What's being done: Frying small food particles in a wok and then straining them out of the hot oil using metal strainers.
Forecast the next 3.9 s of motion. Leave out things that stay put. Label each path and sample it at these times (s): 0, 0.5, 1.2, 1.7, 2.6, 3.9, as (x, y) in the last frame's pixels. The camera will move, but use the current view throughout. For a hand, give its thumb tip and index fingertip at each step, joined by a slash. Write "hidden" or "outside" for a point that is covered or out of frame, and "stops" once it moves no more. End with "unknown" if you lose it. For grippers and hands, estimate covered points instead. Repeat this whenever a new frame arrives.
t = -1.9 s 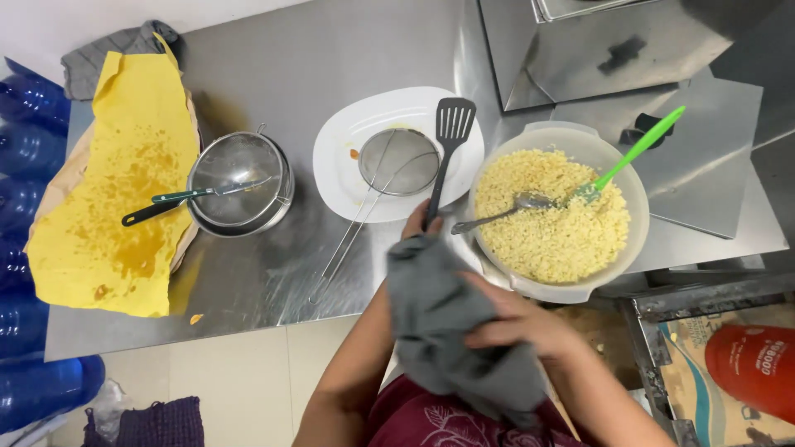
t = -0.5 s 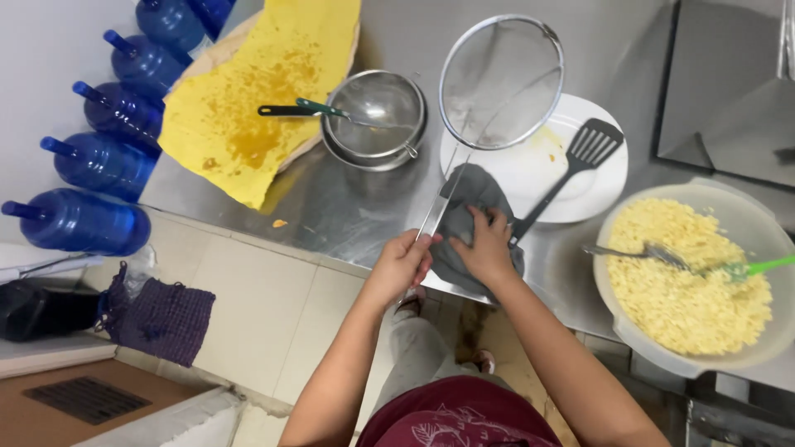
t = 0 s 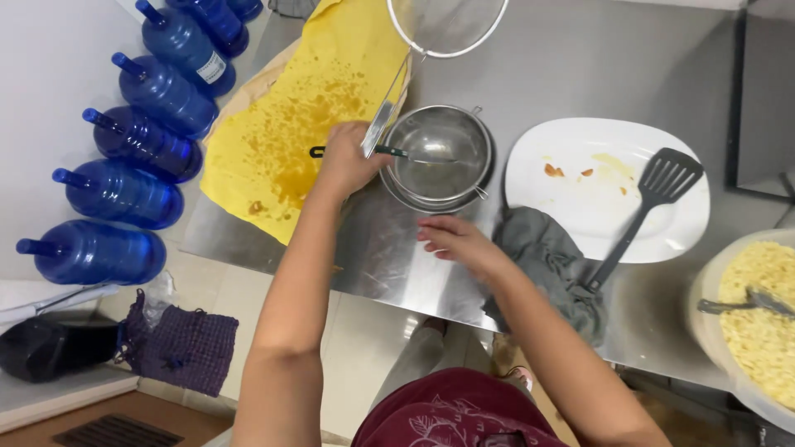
mesh skimmer with long metal handle: (441, 19) (452, 47) outside outside (402, 26) (350, 41)
mesh strainer with black handle: (436, 153) (436, 153) (436, 153) (458, 148) (590, 180) (444, 160)
green-handled knife: (416, 156) (408, 158) (380, 143) (344, 132) (398, 162) hidden
left hand: (393, 159)/(376, 140) (381, 177)/(372, 171) (342, 161)/(333, 172) (313, 177)/(313, 184) (373, 187)/(363, 192) (388, 190)/(382, 199)
right hand: (424, 228)/(422, 219) (354, 194)/(349, 188) (350, 165)/(344, 170) (461, 262)/(470, 232) (603, 269)/(612, 251) (468, 232)/(467, 224)

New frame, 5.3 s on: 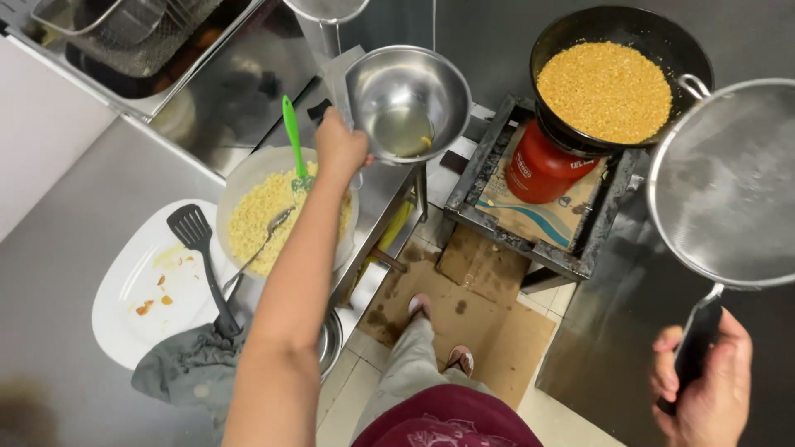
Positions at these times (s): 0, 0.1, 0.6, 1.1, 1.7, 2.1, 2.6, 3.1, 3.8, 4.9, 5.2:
mesh skimmer with long metal handle: (328, 10) (326, 3) (315, 9) outside (599, 9) (574, 51) (600, 80) (616, 76) (676, 26) outside outside
mesh strainer with black handle: (735, 186) (745, 186) outside outside outside outside (785, 180) outside (672, 53) (688, 58) (711, 44)
stainless steel bowl: (405, 106) (400, 92) (372, 98) (376, 82) stops
left hand: (349, 133)/(349, 122) (356, 120)/(356, 113) (346, 128)/(331, 116) (448, 60)/(441, 64) (505, 45)/(521, 41) (511, 89)/(516, 76) (541, 113)/(548, 108) (556, 121)/(562, 115) (555, 115)/(577, 83) (547, 86)/(571, 55) (525, 71)/(537, 47)
right hand: (730, 349)/(714, 313) (746, 343)/(729, 309) (765, 245)/(747, 232) (775, 230)/(760, 222) (774, 261)/(758, 250) (780, 271)/(762, 260) (765, 272)/(749, 264) (755, 221)/(761, 198) (651, 132)/(653, 120) (664, 146)/(667, 128) (693, 131)/(694, 114)

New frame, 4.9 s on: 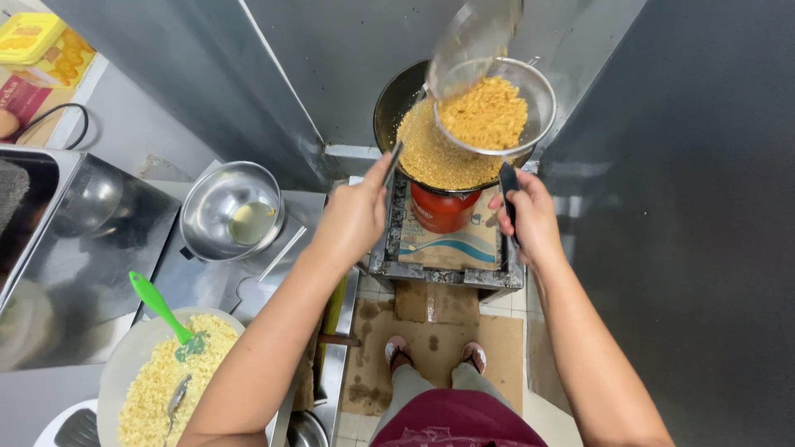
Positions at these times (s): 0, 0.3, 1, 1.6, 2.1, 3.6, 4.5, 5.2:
mesh skimmer with long metal handle: (470, 50) (406, 56) (421, 133) (444, 133) (427, 66) (439, 88) (436, 131) (449, 135)
mesh strainer with black handle: (494, 108) (507, 92) (520, 72) (548, 86) (486, 105) (539, 62) (536, 78) (537, 79)
left hand: (376, 190)/(386, 153) (361, 166)/(363, 138) (390, 196)/(387, 184) (412, 204)/(408, 193) (381, 190)/(382, 166) (397, 158)/(404, 137) (339, 172)/(365, 158) (343, 137)/(384, 135)
right hand: (510, 189)/(508, 169) (527, 169)/(523, 149) (553, 160)/(545, 136) (567, 174)/(567, 153) (508, 178)/(509, 161) (570, 145)/(570, 123) (565, 159)/(563, 140) (572, 160)/(572, 142)

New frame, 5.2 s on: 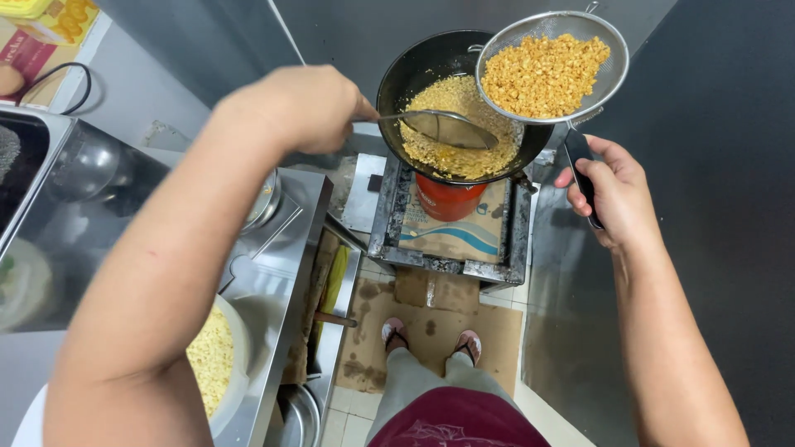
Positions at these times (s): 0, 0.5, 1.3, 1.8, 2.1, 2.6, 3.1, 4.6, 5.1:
mesh skimmer with long metal handle: (445, 128) (434, 103) (452, 124) (459, 113) (413, 70) (465, 56) (411, 44) (451, 44) (485, 70)
mesh strainer with black handle: (551, 70) (543, 63) (558, 59) (563, 84) (547, 96) (479, 101) (508, 93) (512, 107) (480, 107)
left hand: (328, 124)/(375, 124) (320, 90)/(369, 90) (389, 184)/(396, 169) (404, 189)/(405, 175) (362, 184)/(361, 160) (359, 194)/(379, 148) (344, 154)/(356, 122) (372, 189)/(378, 157) (381, 205)/(399, 171)
right hand: (581, 163)/(583, 143) (574, 155)/(564, 136) (568, 164)/(566, 143) (570, 181)/(576, 159) (549, 190)/(555, 167) (491, 178)/(496, 161) (521, 179)/(525, 159) (521, 192)/(527, 172) (491, 189)/(497, 167)

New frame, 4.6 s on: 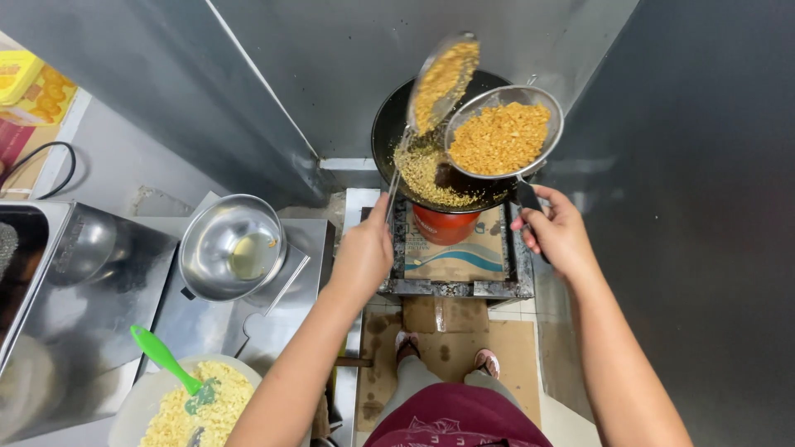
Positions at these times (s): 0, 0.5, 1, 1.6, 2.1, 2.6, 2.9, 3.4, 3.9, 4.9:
mesh skimmer with long metal handle: (441, 84) (477, 105) (483, 100) (406, 94) (469, 154) (422, 116) (461, 78) (481, 98) (479, 94) (468, 154)
mesh strainer with black handle: (503, 133) (474, 137) (475, 141) (504, 121) (522, 106) (525, 121) (501, 131) (479, 140) (484, 136) (531, 98)
left hand: (383, 229)/(384, 197) (394, 243)/(408, 208) (406, 239)/(420, 209) (360, 188)/(364, 167) (435, 221)/(436, 209) (391, 221)/(390, 201) (392, 233)/(398, 197) (410, 245)/(422, 216) (404, 228)/(415, 197) (423, 219)/(425, 206)
right hand: (526, 211)/(527, 190) (497, 211)/(498, 190) (497, 214)/(500, 191) (525, 204)/(527, 181) (546, 199)/(548, 175) (542, 208)/(544, 185) (520, 213)/(522, 192) (500, 214)/(502, 191) (505, 210)/(507, 189) (554, 196)/(557, 171)

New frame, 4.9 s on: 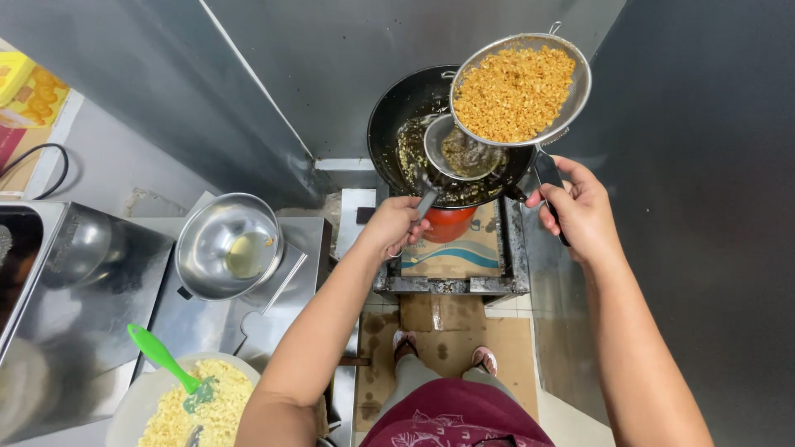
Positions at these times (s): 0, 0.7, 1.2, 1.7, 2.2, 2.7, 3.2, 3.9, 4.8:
mesh skimmer with long metal handle: (461, 149) (431, 97) (397, 124) (468, 160) (465, 136) (416, 79) (407, 140) (461, 134) (473, 112)
mesh strainer with black handle: (520, 91) (515, 85) (515, 89) (528, 85) (518, 84) (507, 83) (505, 91) (529, 100) (466, 141)
left hand: (417, 213)/(419, 201) (375, 181)/(379, 163) (355, 191)/(362, 186) (406, 217)/(411, 207) (407, 204)/(411, 189) (353, 159)/(359, 140) (317, 156)/(329, 151) (400, 201)/(401, 187) (405, 242)/(414, 215)
right hand: (544, 187)/(547, 162) (540, 182)/(541, 155) (540, 186)/(541, 159) (551, 187)/(553, 160) (544, 183)/(545, 157) (535, 182)/(537, 156) (533, 186)/(534, 161) (552, 194)/(552, 170) (490, 212)/(494, 190)

